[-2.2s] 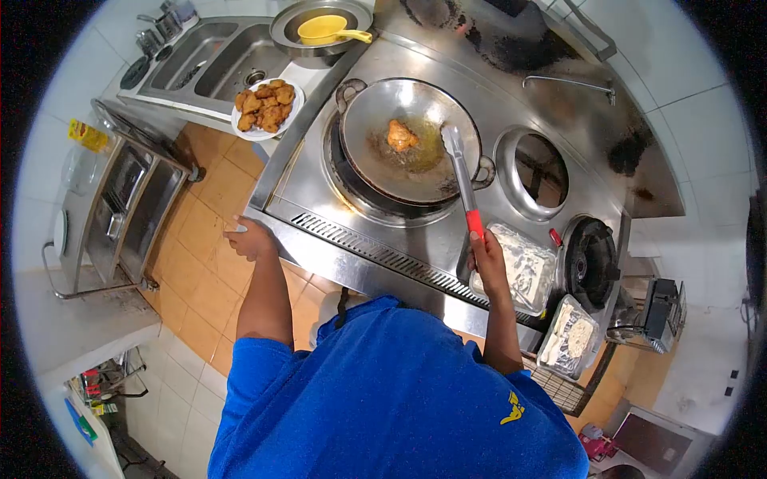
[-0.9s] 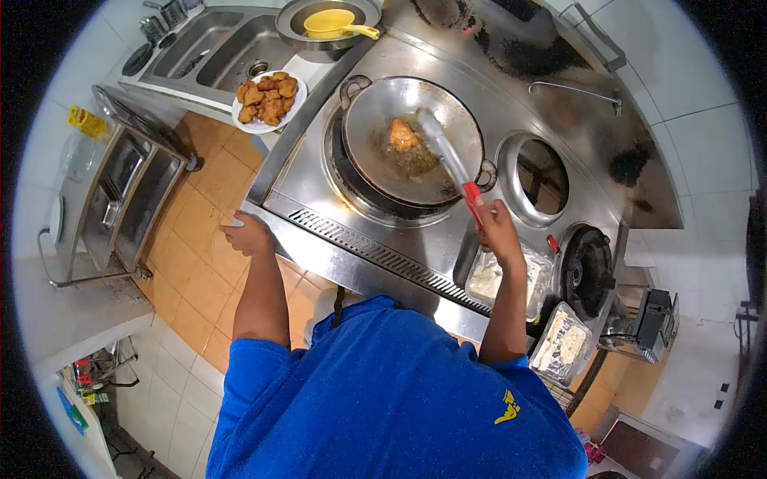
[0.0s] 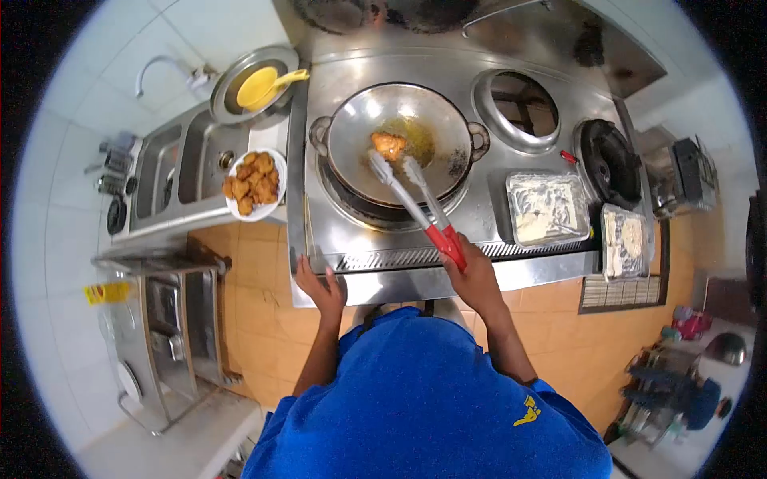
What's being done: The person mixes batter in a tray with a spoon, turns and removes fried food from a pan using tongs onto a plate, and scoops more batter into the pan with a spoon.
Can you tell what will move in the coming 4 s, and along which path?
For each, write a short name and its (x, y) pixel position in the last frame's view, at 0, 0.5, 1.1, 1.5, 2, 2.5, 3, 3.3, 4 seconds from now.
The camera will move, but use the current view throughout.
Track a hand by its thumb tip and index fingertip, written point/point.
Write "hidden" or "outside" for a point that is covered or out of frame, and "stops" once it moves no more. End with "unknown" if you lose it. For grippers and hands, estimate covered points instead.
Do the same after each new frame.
metal tongs with red handles: (421, 206) (398, 186) (427, 165) (413, 156) (422, 173) (409, 178) (427, 164) (420, 159) (423, 167)
golden fried fritter: (388, 145) (388, 145) (400, 134) (387, 140) stops
left hand: (329, 268)/(304, 257) (305, 263)/(289, 247) stops
right hand: (447, 255)/(454, 231) (419, 220)/(427, 213) (445, 208)/(455, 194) (435, 190)/(448, 174) (436, 212)/(454, 195) (428, 210)/(447, 187) (451, 216)/(461, 187) stops

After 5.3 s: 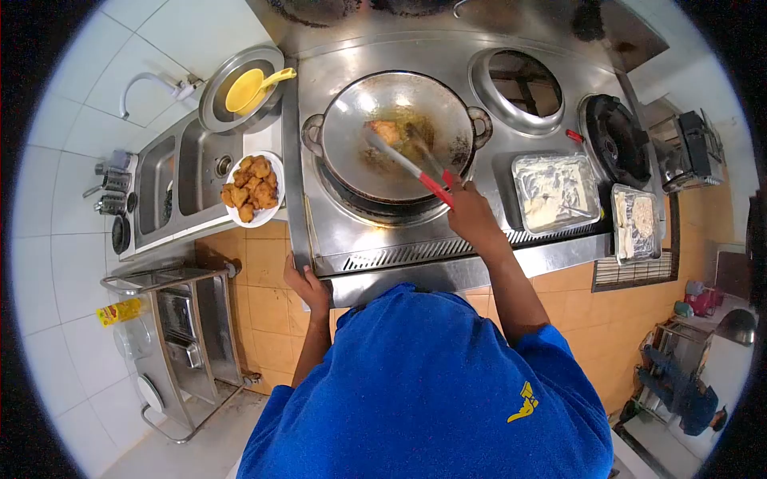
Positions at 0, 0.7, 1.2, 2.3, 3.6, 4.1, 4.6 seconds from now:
metal tongs with red handles: (419, 168) (413, 162) (422, 164) (423, 155) (418, 164) (423, 160) (418, 152)

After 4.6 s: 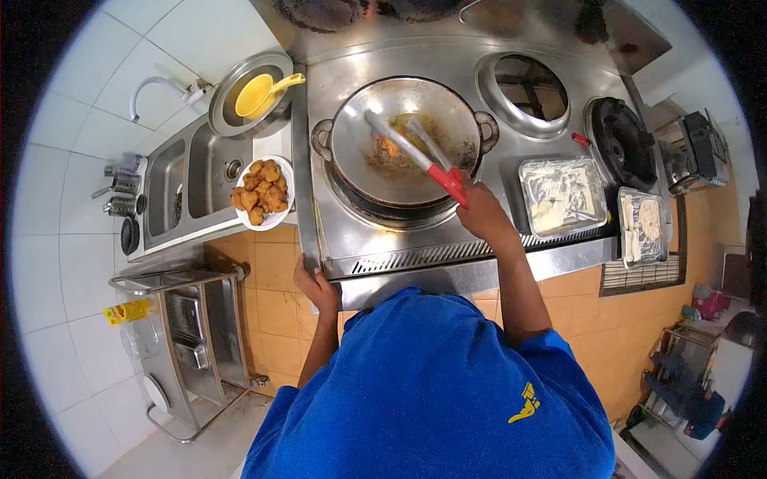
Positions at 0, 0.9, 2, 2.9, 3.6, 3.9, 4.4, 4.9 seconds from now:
metal tongs with red handles: (425, 157) (435, 185) (437, 153) (424, 159) (445, 156) (426, 162) stops
right hand: (463, 205)/(462, 172) (459, 218)/(472, 199) (467, 188)/(474, 192) (473, 175)/(477, 193) (466, 189)/(478, 173) (448, 195)/(461, 171) stops

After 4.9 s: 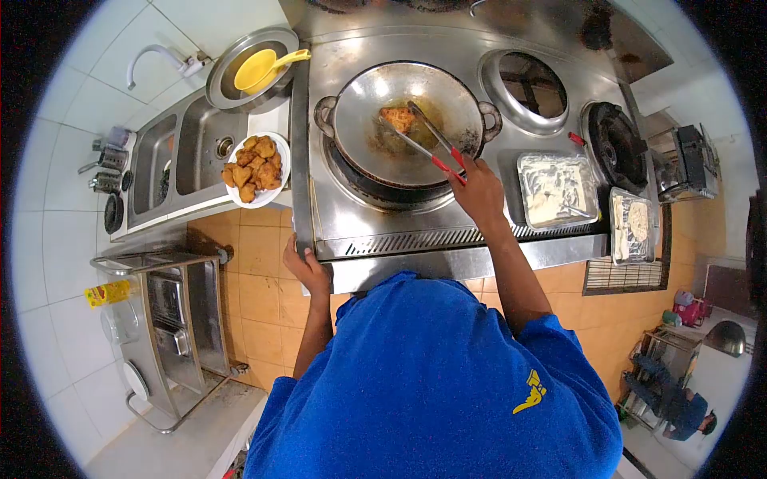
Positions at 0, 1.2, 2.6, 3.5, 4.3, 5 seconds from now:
metal tongs with red handles: (431, 143) (415, 164) (407, 163) (408, 162) (417, 160) (286, 180)
golden fried fritter: (398, 119) (377, 149) (362, 146) (362, 147) (364, 133) (247, 154)
left hand: (308, 250)/(295, 236) (310, 249)/(297, 237) (308, 250)/(295, 237) (307, 248)/(295, 237) (305, 249)/(292, 238) (266, 259)/(263, 250)
right hand: (451, 174)/(465, 158) (448, 187)/(454, 178) (448, 183)/(455, 186) (449, 178)/(460, 179) (470, 178)/(465, 192) (333, 193)/(338, 211)

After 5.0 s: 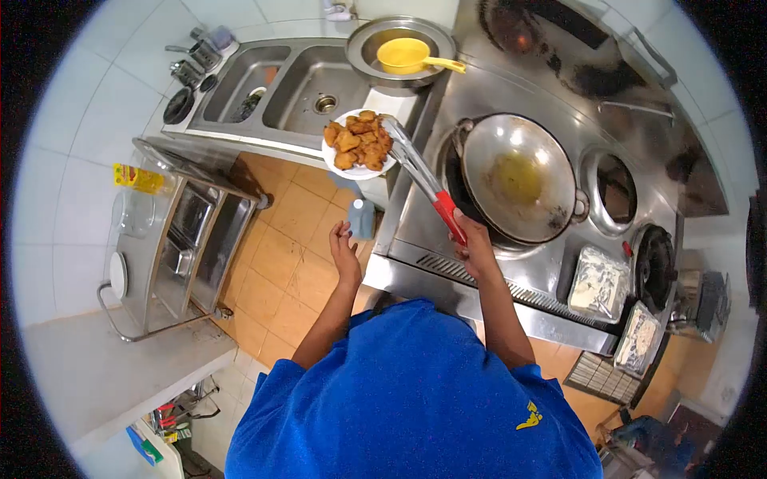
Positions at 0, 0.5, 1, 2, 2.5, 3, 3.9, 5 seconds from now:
metal tongs with red handles: (422, 175) (407, 154) (401, 153) (392, 164) (395, 161) (392, 176) (346, 221) (580, 315)
left hand: (345, 232)/(342, 222) (350, 176)/(351, 175) (352, 173)/(347, 169) (351, 172)/(349, 168) (348, 177)/(349, 176) (341, 196)/(346, 194) (329, 372)/(327, 367) (459, 342)/(466, 341)
right hand: (460, 210)/(453, 227) (436, 189)/(428, 200) (423, 187)/(425, 188) (408, 195)/(424, 188) (407, 194)/(426, 184) (409, 216)/(428, 201) (392, 255)/(393, 231) (572, 363)/(577, 348)

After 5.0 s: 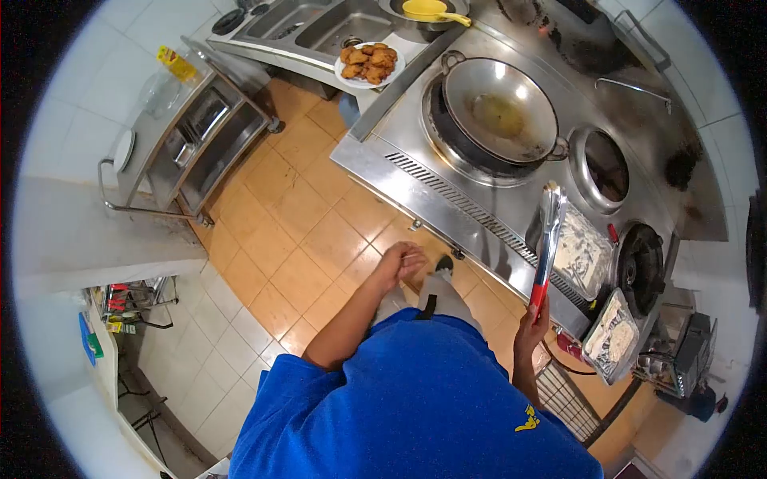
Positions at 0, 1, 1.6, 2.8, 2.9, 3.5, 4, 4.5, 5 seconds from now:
metal tongs with red handles: (546, 248) (620, 275) (526, 223) (476, 125) (477, 126) (473, 119) (467, 120) (422, 120) (404, 132)
golden fried fritter: (380, 59) (380, 59) (380, 59) (380, 59) (380, 59) (376, 66) (373, 62) (356, 57) (354, 71)
white plate of fritters: (369, 65) (369, 65) (369, 65) (368, 65) (367, 65) (365, 69) (363, 66) (348, 63) (348, 78)
left hand: (408, 244)/(416, 247) (547, 226)/(541, 223) (409, 227)/(407, 223) (355, 88)/(354, 85) (354, 88)/(352, 84) (355, 90)/(352, 87) (350, 88)/(347, 84) (328, 89)/(327, 85) (325, 109)/(322, 105)
right hand: (532, 304)/(541, 291) (610, 316)/(616, 306) (555, 271)/(558, 240) (479, 175)/(498, 167) (480, 176)/(498, 168) (479, 161)/(493, 160) (477, 159)/(492, 153) (452, 156)/(465, 132) (447, 170)/(457, 142)

